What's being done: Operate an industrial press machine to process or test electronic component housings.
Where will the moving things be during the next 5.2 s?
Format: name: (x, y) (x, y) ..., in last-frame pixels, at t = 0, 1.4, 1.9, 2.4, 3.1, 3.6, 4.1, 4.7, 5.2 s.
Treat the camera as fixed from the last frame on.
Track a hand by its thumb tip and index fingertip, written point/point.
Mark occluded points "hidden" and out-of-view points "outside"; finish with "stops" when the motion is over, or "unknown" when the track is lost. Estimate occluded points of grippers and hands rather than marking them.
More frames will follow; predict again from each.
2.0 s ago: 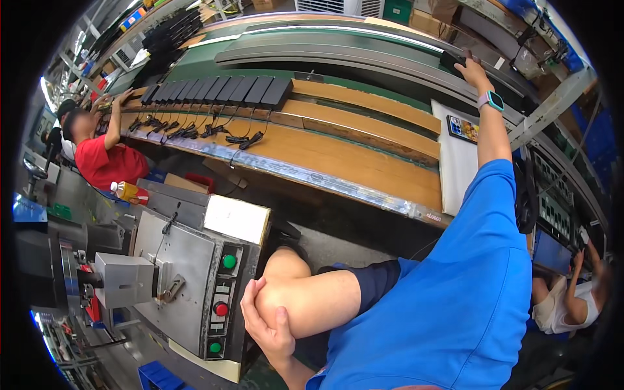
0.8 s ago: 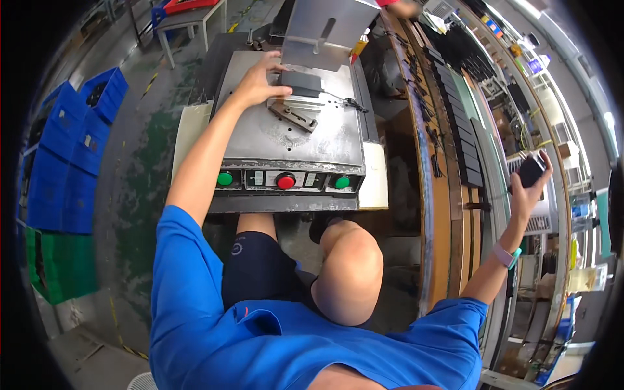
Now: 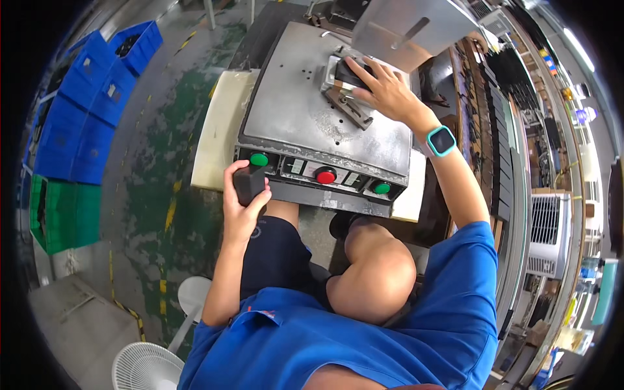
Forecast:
black power adapter with cable: (250, 184) (509, 306) hidden hidden hidden hidden hidden hidden hidden
black power adapter with cable: (353, 73) (371, 85) (371, 85) (356, 72) (242, 210) (263, 174) (242, 165) (470, 214) (503, 314)
black power adapter with cable: (501, 210) (501, 210) (502, 200) (541, 200) (345, 71) (359, 76) stops
left hand: (267, 192)/(252, 164) (393, 293)/(403, 261) (384, 266)/(392, 236) (341, 72)/(340, 31) (249, 202)/(243, 177) (283, 177)/(268, 143) (250, 152)/(238, 128) (448, 131)/(447, 63) (239, 203)/(247, 168)
right hand: (361, 100)/(357, 62) (503, 299)/(513, 301) (486, 204)/(507, 208) (531, 200)/(549, 185) (355, 87)/(355, 55) (368, 194)/(385, 140) (368, 185)/(388, 137) (471, 173)/(425, 145) (504, 317)/(506, 320)

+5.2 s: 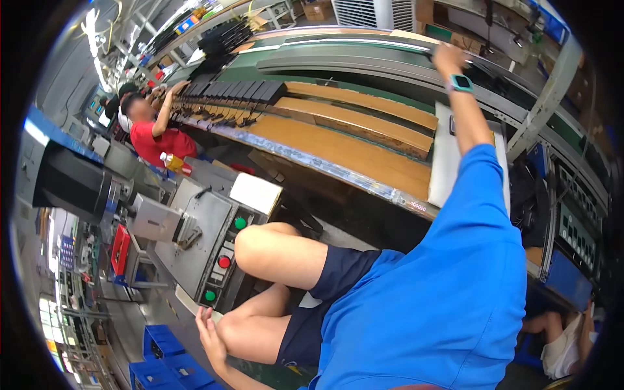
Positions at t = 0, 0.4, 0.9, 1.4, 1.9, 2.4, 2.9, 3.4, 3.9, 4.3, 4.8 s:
black power adapter with cable: (438, 56) (463, 58) hidden hidden hidden hidden hidden hidden hidden hidden hidden
black power adapter with cable: (179, 227) (179, 227) (179, 227) (179, 227) (179, 227) (179, 227) (179, 227) (176, 224) (228, 309) (221, 298) (212, 293)
black power adapter with cable: (274, 93) (274, 93) (274, 93) (274, 93) (316, 89) (371, 107) (328, 52) (191, 141) (175, 219) (173, 230) (178, 225)
left hand: (205, 314)/(199, 302) (231, 306)/(217, 296) (257, 274)/(238, 262) (293, 228)/(287, 214) (292, 250)/(284, 235) (294, 241)/(284, 229) (214, 235)/(206, 231) (174, 235)/(155, 230) (222, 307)/(218, 297) (228, 292)/(212, 291) (222, 288)/(204, 286)
right hand: (437, 55)/(443, 50) (469, 67)/(478, 55) (448, 54)/(456, 39) (227, 91)/(221, 79) (251, 105)/(249, 88) (358, 116)/(371, 84) (336, 65)/(327, 33) (219, 140)/(202, 124) (190, 214)/(176, 203) (205, 229)/(177, 218) (260, 219)/(218, 207)

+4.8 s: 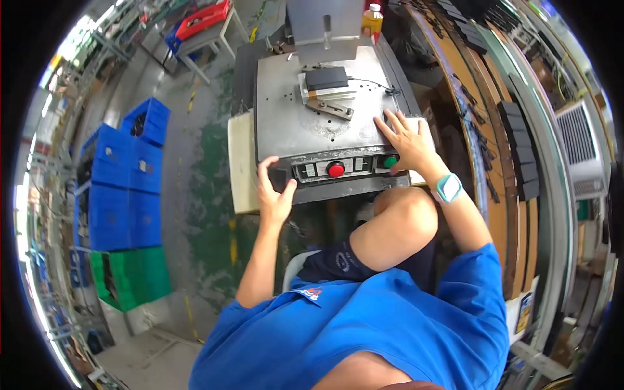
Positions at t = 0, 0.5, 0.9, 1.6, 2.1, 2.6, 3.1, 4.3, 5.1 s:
black power adapter with cable: (280, 177) (289, 183) (505, 104) hidden hidden hidden hidden hidden hidden
black power adapter with cable: (327, 78) (327, 78) (327, 78) (327, 78) (327, 78) (274, 147) (283, 193) (285, 183) (562, 280)
black power adapter with cable: (528, 190) (528, 190) (528, 190) (523, 169) (590, 174) (393, 70) (325, 83) (330, 84) (330, 84)
left hand: (293, 183)/(279, 162) (302, 185)/(283, 155) (411, 221)/(407, 158) (417, 248)/(433, 226) (308, 89)/(287, 67) (256, 140)/(268, 121) (298, 198)/(280, 179) (287, 184)/(274, 149) (397, 242)/(401, 198)
right hand: (394, 174)/(380, 119) (375, 171)/(371, 120) (504, 133)/(516, 118) (517, 178)/(537, 182) (576, 159)/(591, 164) (394, 83)/(398, 62) (341, 98)/(321, 74) (338, 174)/(333, 124) (561, 277)/(570, 283)

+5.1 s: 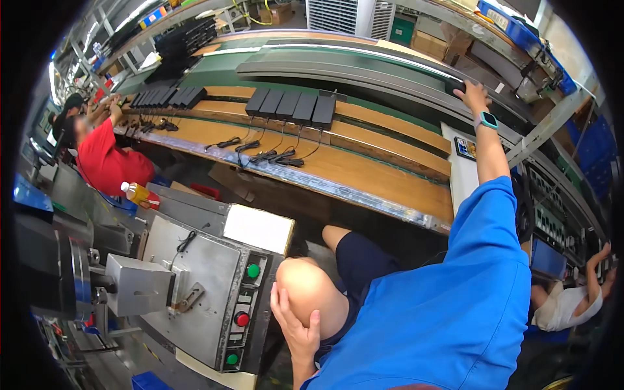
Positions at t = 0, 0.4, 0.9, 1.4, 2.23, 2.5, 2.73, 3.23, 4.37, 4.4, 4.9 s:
black power adapter with cable: (172, 289) (172, 289) (172, 289) (162, 295) (242, 366) (222, 358) (202, 267) (392, 67) hidden hidden hidden
black power adapter with cable: (324, 111) (324, 111) (333, 68) (208, 177) (167, 291) (167, 291) (167, 291) (167, 291) (165, 283) (164, 283) (252, 371)
black power adapter with cable: (304, 108) (304, 108) (304, 108) (304, 108) (304, 108) (304, 108) (304, 108) (304, 108) (239, 93) (228, 108) (163, 283)
left hand: (319, 310)/(281, 287) (324, 299)/(283, 278) (247, 324)/(216, 318) (165, 304)/(144, 297) (253, 354)/(230, 362) (232, 345)/(203, 343) (217, 333)/(183, 309) (285, 338)/(277, 326) (168, 291)/(141, 290) (167, 291)/(140, 288) (239, 380)/(228, 366)
right hand: (453, 89)/(463, 79) (408, 79)/(414, 59) (334, 80)/(341, 42) (234, 174)/(219, 160) (252, 271)/(206, 268) (254, 314)/(202, 299) (225, 287)/(215, 269) (396, 71)/(397, 59) (250, 95)/(252, 75) (239, 114)/(238, 92) (178, 272)/(153, 273)

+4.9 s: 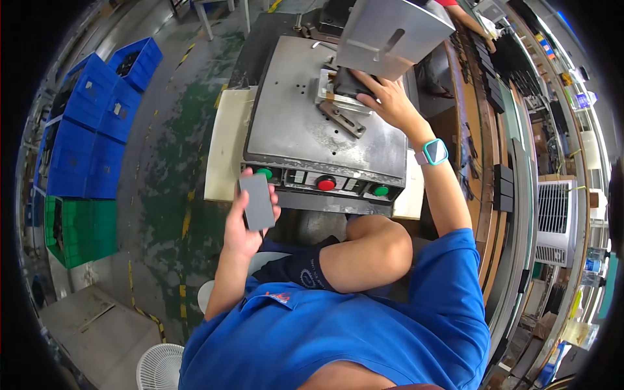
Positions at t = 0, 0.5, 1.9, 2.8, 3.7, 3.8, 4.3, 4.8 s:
black power adapter with cable: (256, 202) (255, 181) (525, 274) hidden hidden hidden hidden hidden
black power adapter with cable: (353, 83) (349, 85) (349, 85) (351, 82) (259, 189) (260, 189) (265, 181) (392, 179)
black power adapter with cable: (503, 204) (503, 204) (503, 204) (493, 167) (345, 86) stops
left hand: (246, 191)/(254, 169) (265, 192)/(256, 166) (386, 271)/(403, 230) (341, 89)/(339, 53) (270, 197)/(260, 168) (269, 195)/(260, 168) (271, 188)/(261, 160) (383, 188)/(374, 131)
right hand: (360, 99)/(359, 69) (375, 191)/(372, 142) (515, 223)/(532, 227) (478, 177)/(494, 147) (356, 124)/(354, 84) (367, 165)/(365, 113) (380, 194)/(380, 138) (376, 201)/(356, 173)

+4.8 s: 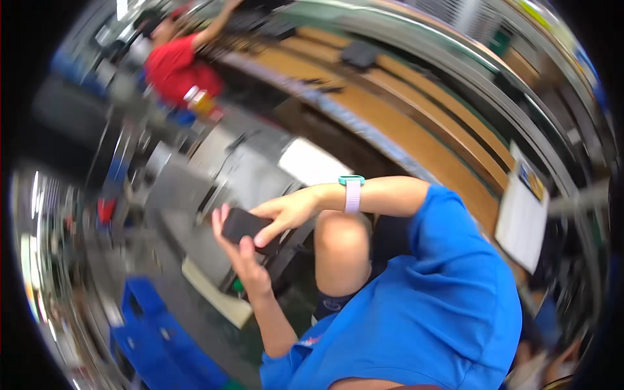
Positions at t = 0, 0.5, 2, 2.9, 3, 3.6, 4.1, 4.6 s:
black power adapter with cable: (246, 228) (500, 64) hidden hidden hidden hidden hidden hidden
black power adapter with cable: (206, 192) (206, 192) (200, 195) (246, 289) (244, 292) (414, 33) (514, 89) hidden
black power adapter with cable: (365, 58) (365, 58) (335, 97) (204, 194) stops
left hand: (250, 238)/(219, 213) (366, 247)/(341, 213) (198, 211)/(170, 199) (256, 287)/(234, 282) (257, 287)/(234, 278) (309, 255)/(278, 217) (359, 258)/(336, 229) (272, 237)/(250, 227)
right hand: (266, 243)/(253, 234) (493, 70)/(501, 61) (337, 105)/(334, 96) (305, 200)/(255, 188) (304, 209)/(255, 186) (413, 47)/(421, 29) (452, 59)/(460, 49) (355, 63)/(359, 41)

